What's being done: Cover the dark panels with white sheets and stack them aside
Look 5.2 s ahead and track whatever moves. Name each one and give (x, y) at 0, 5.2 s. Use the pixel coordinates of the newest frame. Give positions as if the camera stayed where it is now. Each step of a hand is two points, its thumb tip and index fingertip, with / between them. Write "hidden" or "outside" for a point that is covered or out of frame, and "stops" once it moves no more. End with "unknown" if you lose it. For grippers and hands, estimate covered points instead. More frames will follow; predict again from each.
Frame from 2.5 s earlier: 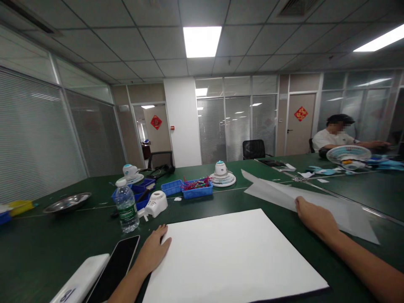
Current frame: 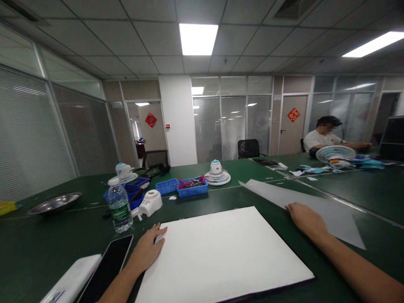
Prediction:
white sheet: (221, 252) (226, 228)
left hand: (163, 239)/(166, 228) (165, 252)/(168, 233)
right hand: (287, 207)/(290, 212) (267, 252)/(249, 251)

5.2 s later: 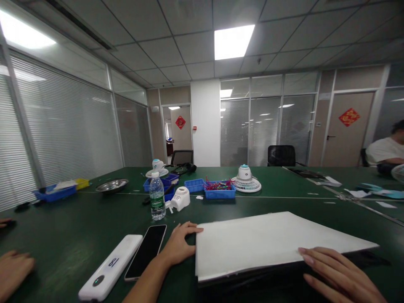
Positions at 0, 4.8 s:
white sheet: (268, 242) (340, 204)
left hand: (201, 249)/(203, 231) (206, 239)/(204, 228)
right hand: (333, 287)/(306, 279) (343, 234)/(342, 237)

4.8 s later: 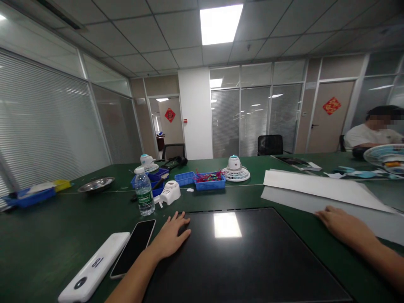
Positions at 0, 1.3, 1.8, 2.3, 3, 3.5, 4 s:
translucent gray sheet: hidden hidden hidden hidden (362, 225) (305, 249) (253, 251)
translucent gray sheet: (335, 210) (238, 248) (238, 248) (238, 248) (238, 248) (238, 248) hidden
left hand: (191, 231)/(191, 221) (179, 239)/(188, 219) (187, 233)/(187, 218) (186, 233)/(185, 218) (187, 232)/(186, 219) (189, 227)/(187, 218) (185, 236)/(186, 216)
right hand: (319, 214)/(318, 217) (310, 211)/(312, 203) (298, 199)/(306, 195) unknown

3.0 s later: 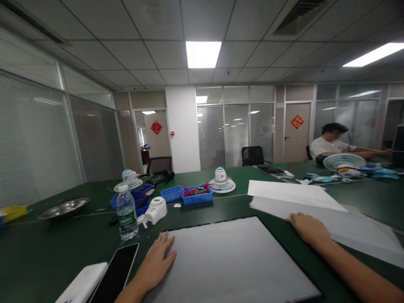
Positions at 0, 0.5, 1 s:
translucent gray sheet: (322, 224) (280, 251) (237, 260)
right hand: (291, 220)/(293, 221) (256, 249)/(259, 255) (244, 280)/(229, 267)

